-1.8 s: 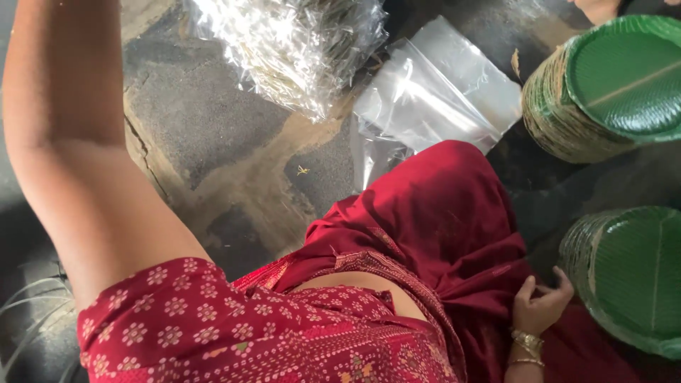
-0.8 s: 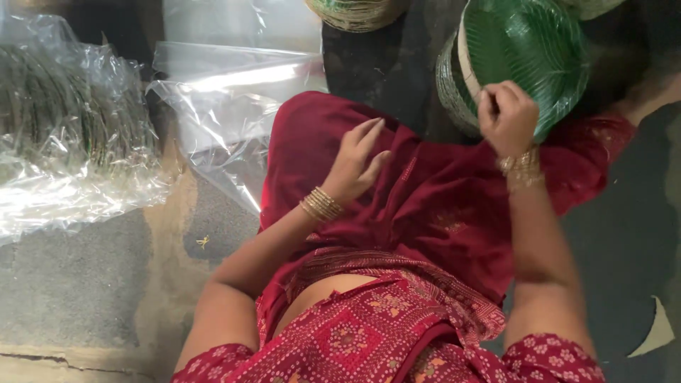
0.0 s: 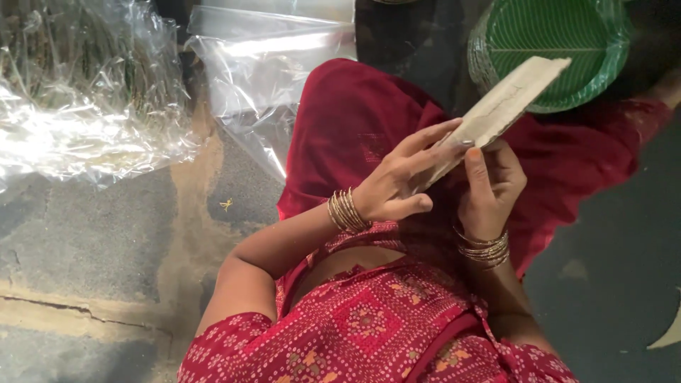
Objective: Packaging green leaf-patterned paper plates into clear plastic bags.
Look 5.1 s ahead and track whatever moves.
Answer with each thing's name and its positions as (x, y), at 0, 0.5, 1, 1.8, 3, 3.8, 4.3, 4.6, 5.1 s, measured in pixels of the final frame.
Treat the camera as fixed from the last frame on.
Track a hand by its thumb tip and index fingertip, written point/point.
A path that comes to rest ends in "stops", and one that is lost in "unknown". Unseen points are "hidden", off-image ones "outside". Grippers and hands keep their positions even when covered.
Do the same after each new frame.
stack of green leaf-patterned paper plates: (492, 115) (488, 120) (464, 103) (362, 142) (340, 120) stops
small bunch of green leaf-patterned paper plates: (555, 45) (555, 45) (555, 45) (555, 45) (557, 54) (567, 43) (562, 44) (562, 46) (580, 31)
left hand: (428, 208)/(457, 143) (440, 193)/(450, 147) (356, 118)/(356, 81) (309, 170)/(266, 128) (305, 172)/(255, 138) (301, 174)/(259, 139) (300, 175)/(259, 139) (299, 176)/(259, 140) (294, 172)/(280, 134)
right hand: (475, 151)/(469, 143) (470, 168)/(457, 152) (432, 172)/(436, 166) outside (498, 71)/(508, 60) (515, 66)/(511, 55) (502, 74)/(508, 54) (503, 74)/(503, 53) (564, 63)/(560, 54)

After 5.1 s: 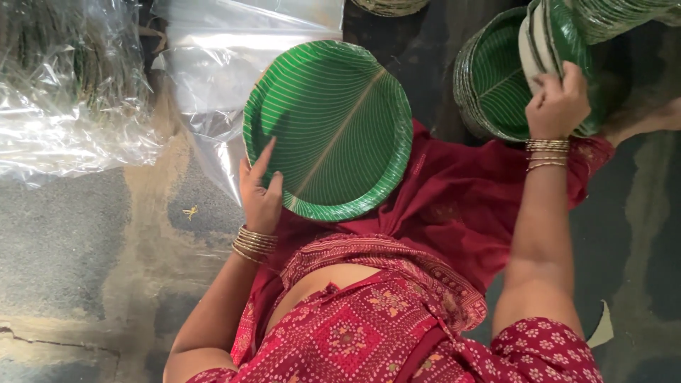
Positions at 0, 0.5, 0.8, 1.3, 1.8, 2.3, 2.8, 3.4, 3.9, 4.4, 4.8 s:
small bunch of green leaf-patterned paper plates: (558, 59) (483, 51) hidden hidden hidden hidden hidden hidden hidden hidden hidden
clear plastic bag: (218, 112) (218, 112) (218, 112) (237, 58) (276, 68) (335, 84) (332, 93) (320, 93) (327, 85) (305, 107) (302, 118)
left hand: (278, 178)/(265, 138) (269, 151)/(257, 136) (259, 153)/(261, 136) (226, 87)/(229, 83) unknown
right hand: (542, 86)/(539, 78) (440, 131)/(450, 116) (343, 210)/(313, 193) (331, 232)/(301, 198) (382, 115)/(358, 55) (449, 71)/(422, 60) (409, 96)/(400, 101) (397, 114)/(387, 117) (427, 111)/(419, 117) (413, 123)/(408, 131) (412, 131)/(410, 137)

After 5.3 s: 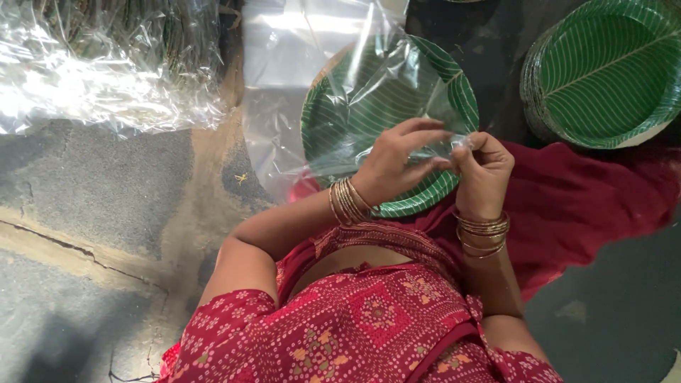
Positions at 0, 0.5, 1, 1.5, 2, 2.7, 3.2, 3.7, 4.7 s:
stack of green leaf-patterned paper plates: (389, 126) (389, 126) (389, 126) (389, 126) (389, 126) (389, 126) (389, 126) (370, 134) hidden
clear plastic bag: (351, 106) (338, 121) (329, 109) (362, 37) (373, 12) (403, 35) (389, 125) (377, 139) hidden
left hand: (444, 165)/(450, 132) (425, 137)/(427, 130) (431, 148)/(428, 140) (335, 32)/(332, 5) outside (305, 40)/(331, 18) (311, 202)/(315, 193) (311, 165)/(290, 137) (29, 37)/outside
right hand: (457, 144)/(460, 147) (452, 144)/(457, 150) (445, 135)/(459, 147) (453, 83)/(437, 66) (460, 78)/(440, 36) (467, 97)/(481, 42) (459, 186)/(463, 168) (443, 224)/(423, 212) (482, 174)/(507, 151)

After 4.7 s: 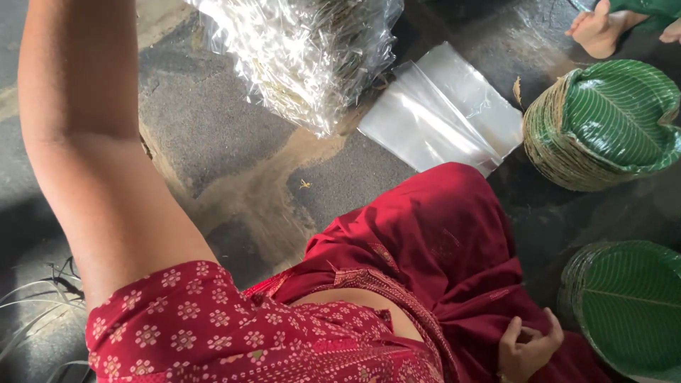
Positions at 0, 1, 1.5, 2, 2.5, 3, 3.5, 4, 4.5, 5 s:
pair of green leaf-patterned paper plates: (638, 309) (647, 327) (605, 279) (583, 280) (490, 215) (475, 249) (463, 245) (464, 237) (466, 235) hidden
bunch of crumpled green paper plates: (623, 117) (623, 117) (623, 117) (623, 117) (623, 117) (649, 144) (661, 137) (654, 126) outside (497, 219)
left hand: (320, 3)/outside (443, 188)/(452, 157) (536, 336)/(590, 286) (501, 262)/(536, 239) (409, 156)/(419, 129) (401, 215)/(430, 188) (395, 215)/(414, 199) (407, 211)/(414, 193) (411, 214)/(413, 192) (435, 218)/(433, 190)
right hand: (515, 320)/(550, 316) (589, 325)/(587, 327) (561, 317)/(566, 308) (523, 300)/(541, 295) (453, 307)/(451, 301) (593, 157)/(599, 151) (617, 151)/(613, 146) (626, 151)/(615, 153) (660, 137)/(671, 126) (445, 268)/(439, 245)

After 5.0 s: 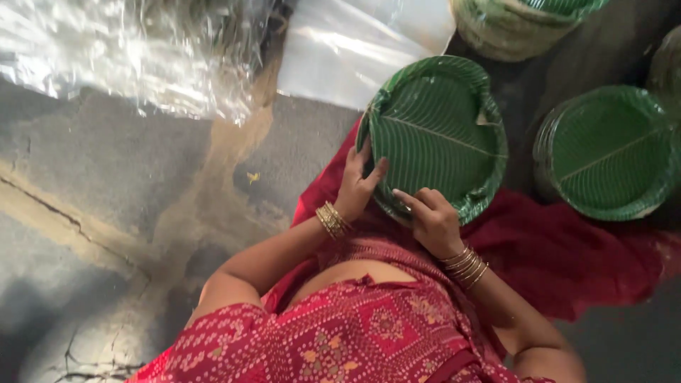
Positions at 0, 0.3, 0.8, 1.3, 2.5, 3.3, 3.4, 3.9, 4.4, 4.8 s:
bunch of crumpled green paper plates: (434, 140) (429, 141) (429, 143) (436, 144) (431, 146) (427, 150) (426, 154) (433, 156) (441, 152) (441, 145)
left hand: (384, 162)/(372, 134) (388, 168)/(373, 137) (396, 176)/(363, 126) (377, 171)/(349, 137) (366, 135)/(357, 117) (364, 117)/(364, 98) (363, 121)/(361, 100) (366, 141)/(357, 122) (375, 139)/(368, 122) (373, 124)/(379, 102)
right hand: (414, 206)/(398, 188) (413, 217)/(396, 200) (409, 214)/(393, 195) (386, 183)/(378, 157) (375, 154)/(368, 126) (382, 116)/(391, 85) (376, 124)/(387, 94) (375, 142)/(378, 110) (383, 135)/(392, 104) (396, 109)/(415, 83)

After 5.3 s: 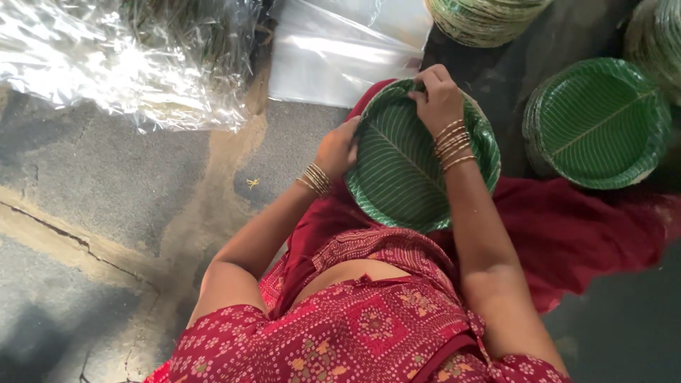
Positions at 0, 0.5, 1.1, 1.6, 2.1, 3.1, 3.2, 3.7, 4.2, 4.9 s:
left hand: (355, 140)/(359, 117) (356, 140)/(361, 117) (362, 123)/(356, 114) (354, 155)/(354, 140) (359, 146)/(359, 135) (364, 157)/(357, 140) (365, 173)/(359, 152) (361, 187)/(351, 175) (355, 188)/(345, 176) (355, 171)/(356, 141)
right hand: (411, 92)/(418, 78) (412, 92)/(423, 87) (385, 95)/(396, 83) (358, 134)/(369, 97) (364, 136)/(367, 100) (373, 144)/(375, 112) (386, 127)/(397, 95) (383, 131)/(395, 99) (379, 133)/(390, 100) (377, 139)/(377, 108)

